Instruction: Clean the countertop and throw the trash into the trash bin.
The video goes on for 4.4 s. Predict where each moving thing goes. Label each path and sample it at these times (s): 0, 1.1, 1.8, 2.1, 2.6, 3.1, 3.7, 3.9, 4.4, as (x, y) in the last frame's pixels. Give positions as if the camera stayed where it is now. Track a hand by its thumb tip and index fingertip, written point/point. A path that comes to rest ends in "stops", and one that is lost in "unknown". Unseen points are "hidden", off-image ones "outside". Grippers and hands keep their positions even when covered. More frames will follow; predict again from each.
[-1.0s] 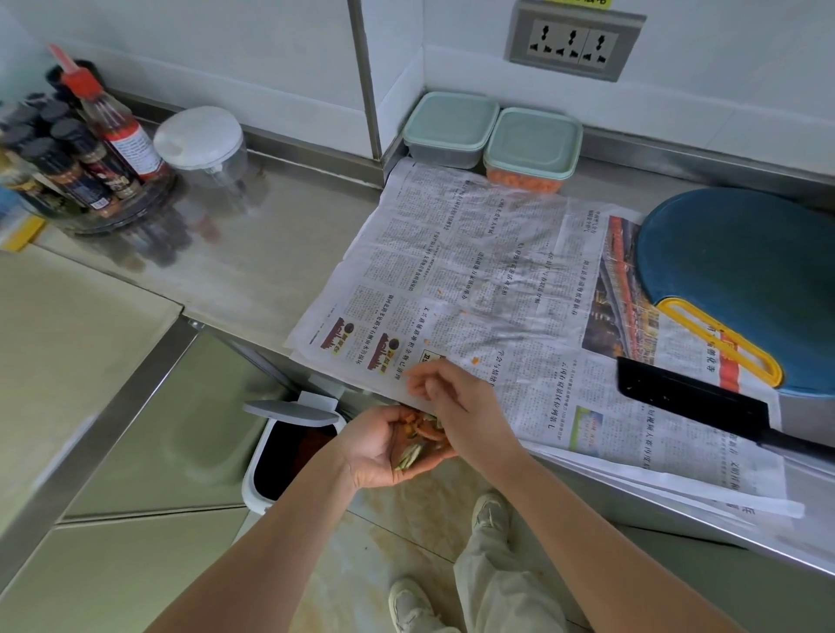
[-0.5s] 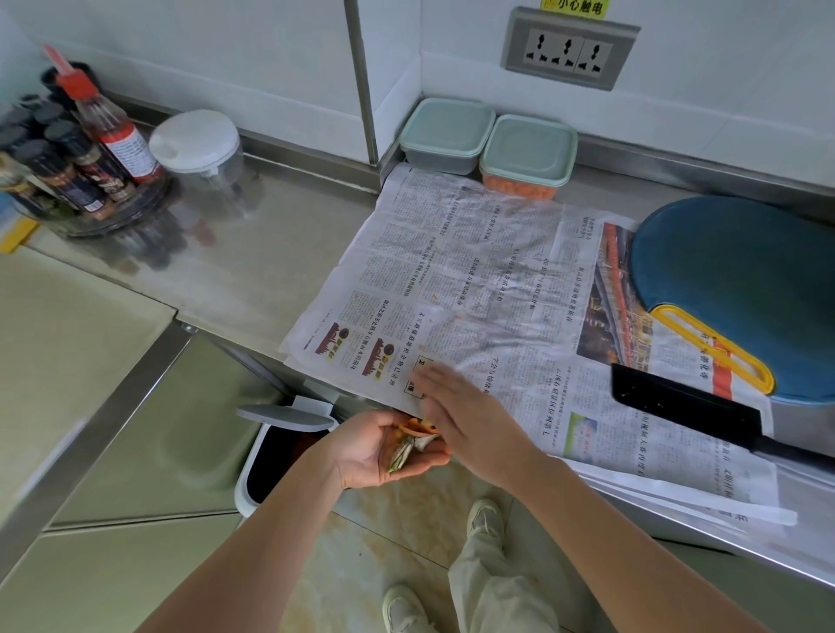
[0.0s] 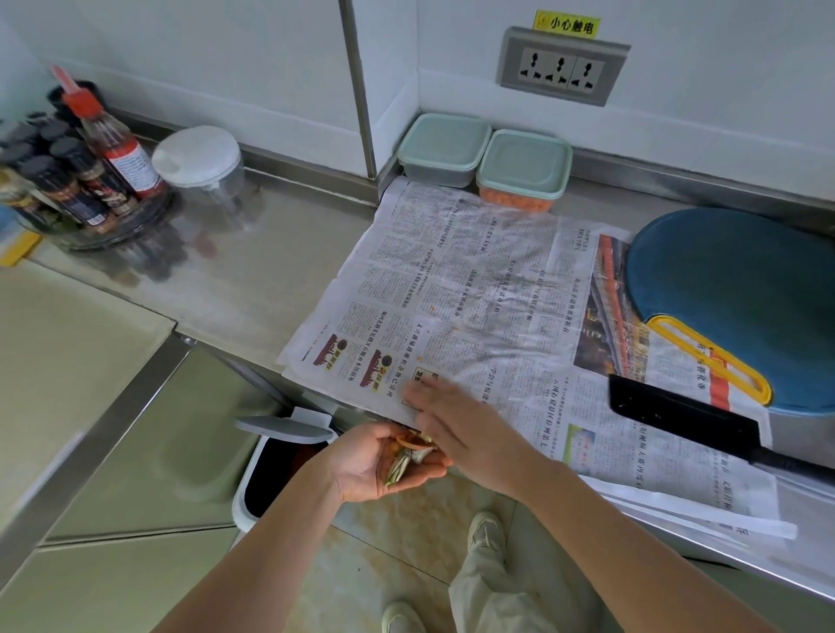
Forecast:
bunch of vegetable scraps: (407, 457) (399, 453) (388, 477) (392, 465) (388, 447) (384, 455) (272, 490) (240, 511) (254, 482)
left hand: (414, 434)/(442, 453) (411, 435)/(434, 447) (403, 426)/(422, 435) (405, 428)/(413, 439) (405, 429)/(423, 444) (411, 435)/(413, 445) (293, 470)/(298, 473) (243, 496)/(258, 494) (224, 481)/(220, 483)
right hand: (419, 413)/(404, 385) (418, 425)/(403, 397) (402, 454)/(380, 424) (403, 441)/(386, 413) (436, 416)/(430, 408) (417, 411)/(414, 416) (380, 450)/(380, 450) (321, 492)/(321, 495) (272, 464)/(264, 470)

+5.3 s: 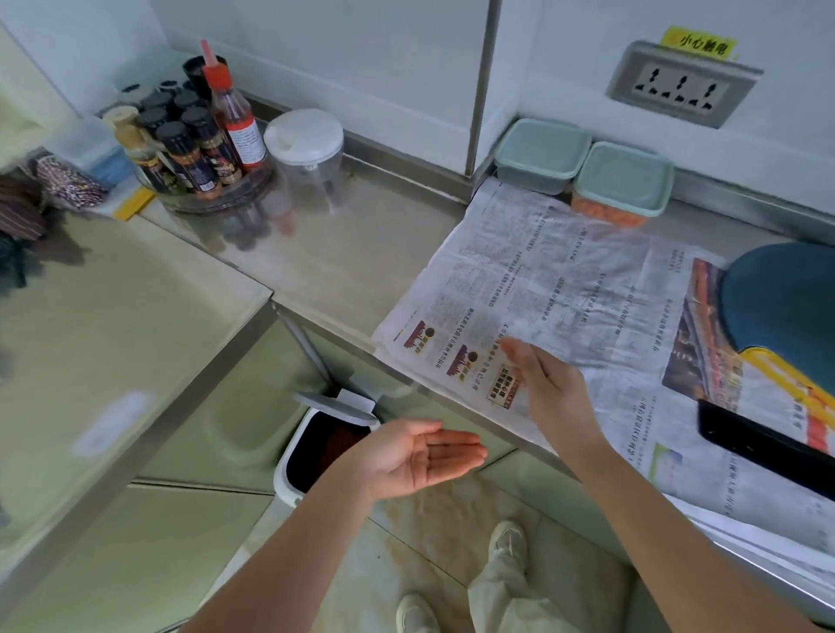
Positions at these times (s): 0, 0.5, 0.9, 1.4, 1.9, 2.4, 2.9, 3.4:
left hand: (444, 430)/(478, 450) (469, 416)/(503, 436) (471, 417)/(506, 445) (471, 418)/(505, 445) (466, 410)/(500, 436) (462, 408)/(495, 432) (486, 428)/(524, 448) (486, 429)/(521, 450)
right hand: (518, 348)/(494, 344) (496, 476)/(471, 421) (486, 376)/(472, 334) (523, 336)/(530, 295) (530, 384)/(510, 349) (565, 349)/(547, 325) (514, 452)/(489, 413) (516, 419)/(502, 378)

